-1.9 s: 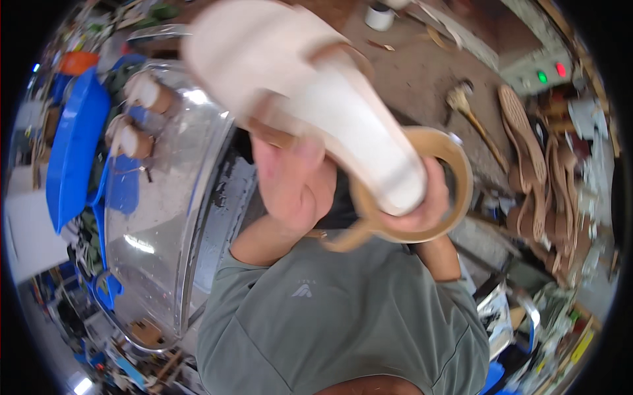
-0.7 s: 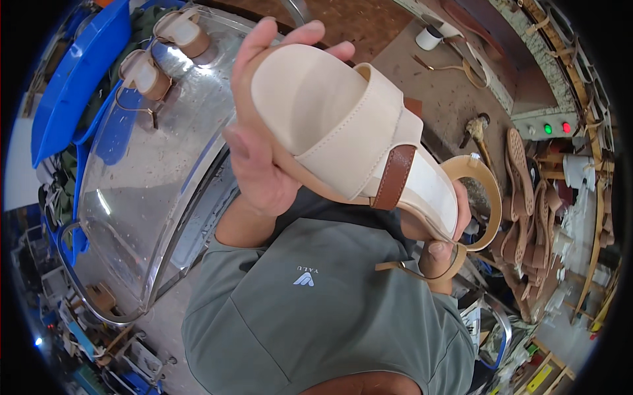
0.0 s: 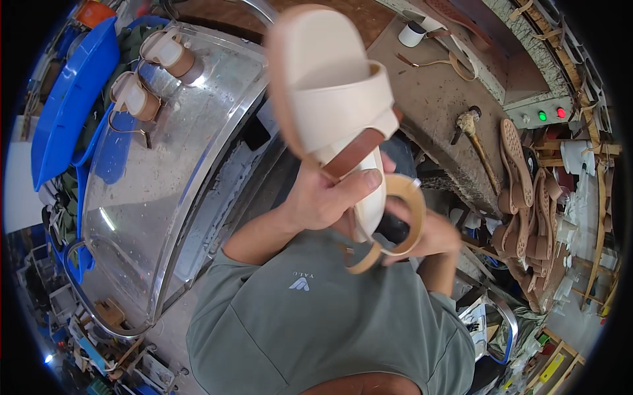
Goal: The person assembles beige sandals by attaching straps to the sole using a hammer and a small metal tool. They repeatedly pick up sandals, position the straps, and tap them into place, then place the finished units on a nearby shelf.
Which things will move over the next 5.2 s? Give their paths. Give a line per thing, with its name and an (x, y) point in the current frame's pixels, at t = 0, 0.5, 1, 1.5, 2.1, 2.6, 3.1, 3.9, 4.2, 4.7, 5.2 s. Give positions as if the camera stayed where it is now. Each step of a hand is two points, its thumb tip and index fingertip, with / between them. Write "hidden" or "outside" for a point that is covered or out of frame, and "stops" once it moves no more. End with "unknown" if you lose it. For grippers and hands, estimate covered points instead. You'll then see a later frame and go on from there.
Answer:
beige heeled sandal with brown strap: (341, 133) (206, 135) (113, 145) stops
cream sandal upper with straps: (450, 41) (450, 41) (450, 41) (450, 41) (443, 32) (430, 100) (365, 153) (416, 140) (428, 166) (437, 172) (391, 166)
tan block-heel sole: (463, 22) (463, 22) (463, 22) (463, 22) (463, 22) (463, 22) (464, 22) (410, 87) stops
small white heel-shaped block with dark top: (411, 34) (411, 34) (411, 34) (411, 34) (411, 34) (411, 34) (411, 34) (411, 34) (403, 29) outside outside
left hand: (370, 187)/(382, 137) (200, 135)/(197, 122) (86, 148)/(89, 148) (363, 37)/(364, 30) (410, 11)/(412, 8) (393, 58)/(396, 54) (351, 130)/(355, 126) (414, 77)/(421, 74) (410, 35)/(393, 21) (386, 10)/(381, 9) (377, 116)/(387, 118)
right hand: (397, 258)/(394, 204) (432, 143)/(430, 121) (420, 124)/(414, 117) (508, 54)/(508, 49) unknown

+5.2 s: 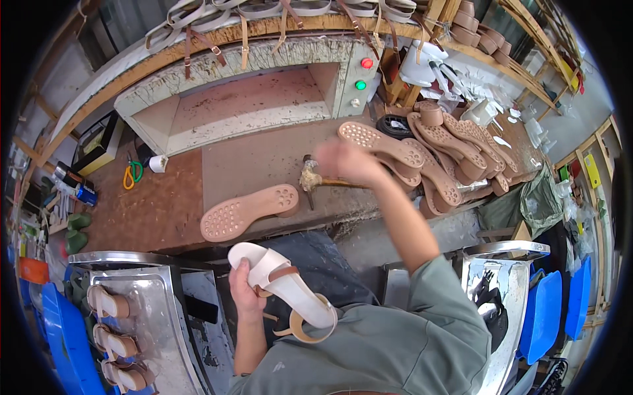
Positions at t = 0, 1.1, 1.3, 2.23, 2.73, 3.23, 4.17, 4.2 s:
cream sandal upper with straps: (282, 283) (285, 281) (312, 286) (312, 277) (313, 274) (316, 278) (308, 279) (308, 279)
tan block-heel sole: (249, 210) (249, 210) (249, 210) (281, 241) (287, 252) (290, 255) (292, 268) (292, 267)
left hand: (246, 259)/(255, 250) (244, 260)/(246, 251) (231, 231)/(209, 234) (265, 245)/(269, 220) (285, 258)/(279, 228) (286, 258)/(280, 229) (286, 253)/(285, 242) (287, 252)/(286, 242)
right hand: (331, 160)/(330, 161) (297, 283)/(288, 283) (316, 290)/(309, 289) (319, 273)/(313, 267) (326, 273)/(320, 267) (330, 275)/(320, 266) (327, 284)/(320, 282) (327, 284)/(320, 281)

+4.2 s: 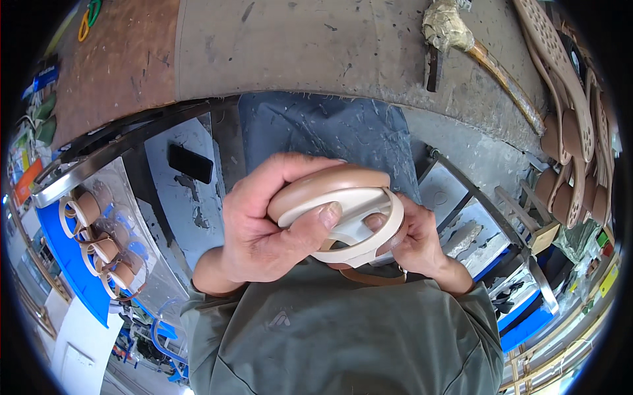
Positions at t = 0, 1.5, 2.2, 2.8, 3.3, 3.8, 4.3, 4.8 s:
cream sandal upper with straps: (356, 227) (377, 228) (336, 275) (371, 263) (344, 300) (339, 302) (348, 302) (355, 385)
tan block-heel sole: (331, 183) (359, 183) (337, 240) (325, 229) (308, 289) (308, 292) (319, 289) (346, 376)
left hand: (339, 211)/(341, 166) (343, 222)/(319, 184) (312, 284)/(312, 258) (246, 182)/(331, 153) (274, 316)/(321, 219) (281, 332)/(324, 226) (344, 328)/(295, 227) outside/(358, 273)
right hand: (378, 219)/(369, 208) (390, 226)/(392, 197) (384, 264)/(366, 237) (368, 273)/(367, 226) (341, 298)/(367, 275) (338, 302)/(360, 281) (338, 300)/(375, 281) (377, 373)/(383, 370)

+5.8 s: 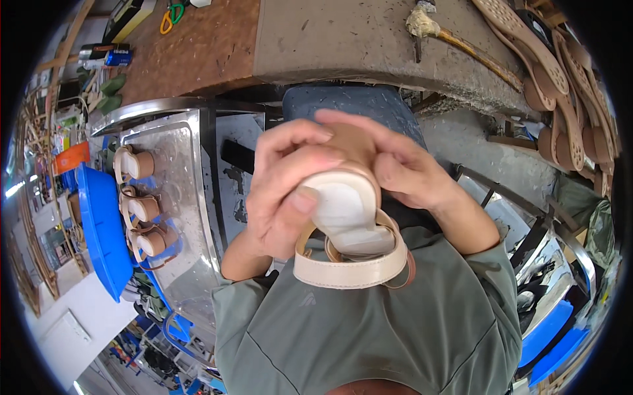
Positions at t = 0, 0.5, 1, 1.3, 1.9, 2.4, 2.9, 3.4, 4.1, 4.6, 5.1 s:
cream sandal upper with straps: (351, 225) (361, 227) (379, 209) (399, 212) (402, 201) (400, 244) (384, 210) (323, 206) (332, 204) (327, 206) (327, 198)
tan block-heel sole: (351, 153) (355, 161) (382, 148) (400, 175) (384, 174) (387, 193) (371, 144) (358, 196) (372, 182) (376, 180) (369, 182)
left hand: (321, 200)/(337, 162) (345, 197)/(355, 174) (370, 186)/(363, 119) (379, 246)/(375, 198) (375, 219)/(368, 203) (397, 246)/(360, 220) (380, 209)/(362, 183) (317, 204)/(336, 163) (338, 226)/(331, 154) (341, 250)/(327, 166) (342, 227)/(344, 159)
right hand: (373, 171)/(326, 119) (361, 202)/(328, 123) (390, 207)/(375, 82) (445, 145)/(419, 89) (414, 147)/(406, 113) (421, 238)/(406, 146) (388, 149)/(388, 104) (365, 197)/(362, 214) (365, 247)/(372, 246) (367, 262)/(373, 260) (375, 193)/(343, 121)

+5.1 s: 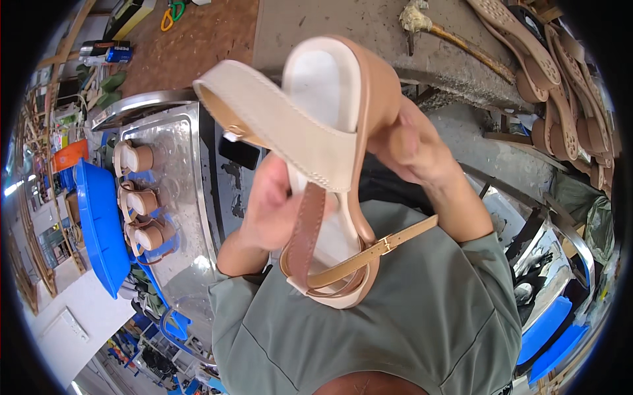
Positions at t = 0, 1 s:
cream sandal upper with straps: (321, 173) (375, 220)
tan block-heel sole: (362, 158) (340, 176)
left hand: (336, 202)/(338, 139) (313, 201)/(361, 154)
right hand: (367, 164)/(337, 102) (367, 206)/(342, 120)

